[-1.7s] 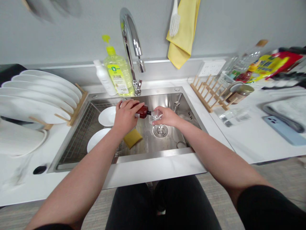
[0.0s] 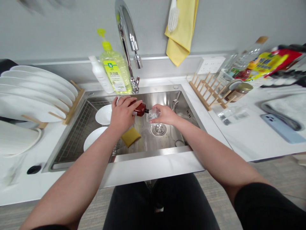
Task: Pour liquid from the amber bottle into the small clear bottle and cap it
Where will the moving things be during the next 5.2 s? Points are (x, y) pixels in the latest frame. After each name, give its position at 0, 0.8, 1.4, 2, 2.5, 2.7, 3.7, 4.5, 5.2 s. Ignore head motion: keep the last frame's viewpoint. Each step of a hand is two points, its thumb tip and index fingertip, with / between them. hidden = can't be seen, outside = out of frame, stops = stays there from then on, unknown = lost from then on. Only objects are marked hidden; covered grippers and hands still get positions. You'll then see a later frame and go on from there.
amber bottle: (136, 108) (136, 107) (135, 107) (134, 106) (134, 105) (134, 105) (131, 103) (131, 101) (132, 99)
left hand: (133, 114)/(142, 101) (133, 113)/(143, 101) (133, 113)/(143, 101) (133, 111)/(142, 101) (134, 109)/(141, 101) (134, 111)/(143, 102) (136, 110)/(143, 102) (137, 108)/(141, 102) (138, 107)/(145, 101)

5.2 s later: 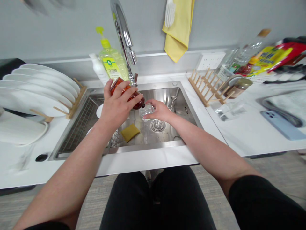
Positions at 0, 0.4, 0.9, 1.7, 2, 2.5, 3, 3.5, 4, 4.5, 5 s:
amber bottle: (128, 94) (130, 91) (134, 87) (129, 95) (120, 112) (1, 182) (18, 136) (19, 138) (22, 139) stops
small clear square bottle: (147, 111) (146, 110) (146, 108) (147, 108) (146, 115) (165, 140) (175, 185) (161, 190) (153, 199) (149, 229) outside
white pump cap: (22, 163) (22, 163) (22, 163) (22, 163) (22, 163) hidden hidden hidden (15, 161) (6, 212) outside
left hand: (134, 102)/(140, 96) (135, 101)/(145, 95) (139, 100)/(148, 93) (128, 104)/(138, 90) (127, 121)/(115, 102) (21, 181)/(1, 169) (35, 140)/(12, 135) (37, 140)/(12, 139) (21, 164)/(6, 164) outside unknown
right hand: (143, 118)/(145, 105) (143, 117)/(145, 104) (142, 116)/(144, 102) (143, 117)/(144, 102) (144, 123)/(145, 108) (160, 152)/(165, 129) (167, 205)/(176, 165) (152, 213)/(162, 170) (143, 224)/(154, 176) outside/(151, 200) outside

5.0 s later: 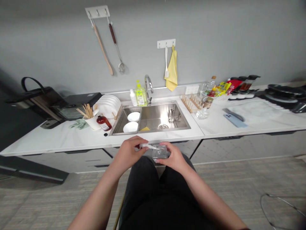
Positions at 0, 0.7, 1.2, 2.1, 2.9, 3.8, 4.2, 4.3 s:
small clear square bottle: (160, 153) (167, 164) (168, 172) (168, 171) (168, 169) (205, 126) (208, 122) (207, 120)
white pump cap: (146, 146) (162, 158) (166, 164) (167, 163) (166, 162) (209, 124) (212, 120) (210, 118)
left hand: (148, 147)/(149, 143) (168, 161)/(168, 156) (169, 172)/(167, 149) (165, 166)/(163, 145) (170, 168)/(165, 151) (140, 131)/(139, 128) stops
right hand: (156, 161)/(159, 146) (160, 172)/(164, 155) (162, 181)/(166, 160) (162, 179)/(167, 158) (162, 178)/(166, 157) (199, 125)/(210, 124) (203, 120)/(214, 120) (203, 120)/(216, 119)

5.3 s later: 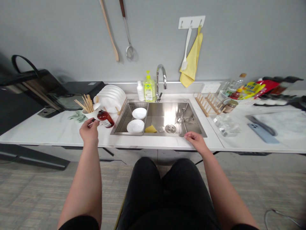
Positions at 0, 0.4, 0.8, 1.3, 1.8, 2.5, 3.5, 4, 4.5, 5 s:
amber bottle: (106, 119) (106, 119) (106, 119) (106, 119) (106, 119) (107, 118) (164, 163) (175, 169) (177, 180) (224, 154)
black screw cap: (91, 124) (91, 110) (95, 111) (99, 112) (100, 112) (100, 111) (156, 155) (166, 162) (167, 175) (233, 140)
left hand: (97, 121)/(94, 120) (95, 110)/(90, 109) (99, 111)/(94, 111) (103, 112)/(98, 111) (103, 113)/(100, 110) (100, 112)/(101, 109) (163, 155)/(156, 147) (165, 166)/(160, 153) (168, 168)/(166, 156) (150, 145)/(150, 139)
right hand: (184, 136)/(185, 137) (185, 136)/(185, 137) (185, 136)/(186, 138) (185, 136)/(186, 138) (185, 137)/(185, 138) (184, 137)/(185, 138) (156, 177)/(160, 149) (170, 183)/(177, 157) (173, 198)/(178, 164) (217, 158)/(228, 145)

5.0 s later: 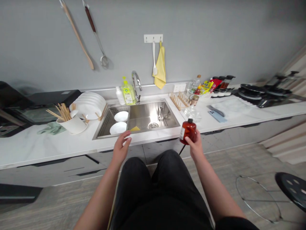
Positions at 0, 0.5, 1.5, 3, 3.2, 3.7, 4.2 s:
amber bottle: (188, 132) (203, 121) (198, 116) (171, 139) (157, 149) (153, 153) (152, 154)
black screw cap: (190, 121) (207, 114) (203, 110) (171, 133) (164, 136) (143, 146) (142, 149)
left hand: (131, 138)/(131, 134) (122, 130)/(121, 129) (122, 131)/(120, 130) (135, 131)/(134, 127) (154, 141)/(159, 134) (151, 143)/(151, 145) (150, 148)/(150, 139)
right hand: (184, 137)/(192, 127) (196, 124)/(206, 120) (170, 125)/(175, 129) (161, 148)/(165, 137) (153, 159)/(153, 140) (150, 163)/(149, 146) (151, 163)/(149, 146)

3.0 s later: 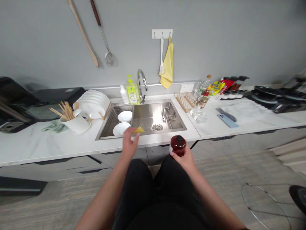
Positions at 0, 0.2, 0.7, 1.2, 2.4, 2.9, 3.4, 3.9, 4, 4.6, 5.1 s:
amber bottle: (178, 146) (163, 157) (159, 161) (158, 163) (196, 124) stops
small clear square bottle: (200, 118) (200, 118) (200, 118) (200, 118) hidden hidden hidden hidden hidden (202, 115) (210, 129)
white pump cap: (205, 116) (205, 116) (205, 116) (205, 116) hidden hidden hidden hidden hidden hidden (217, 127)
black screw cap: (179, 139) (172, 143) (148, 155) (148, 159) hidden (87, 137) (89, 134) stops
left hand: (139, 134)/(138, 130) (160, 149)/(166, 140) (158, 151)/(157, 152) (156, 158)/(156, 147) (92, 136)/(88, 138) (91, 136)/(88, 137) (92, 135)/(86, 134) (90, 137)/(84, 134) stops
right hand: (166, 154)/(171, 142) (159, 168)/(159, 145) (155, 171)/(155, 152) (156, 171)/(154, 153) (189, 127)/(198, 122) (189, 127)/(197, 122) (190, 129)/(197, 125) (191, 130)/(198, 123) (200, 128)/(205, 123) (199, 120)/(205, 115) (211, 130)/(220, 127)

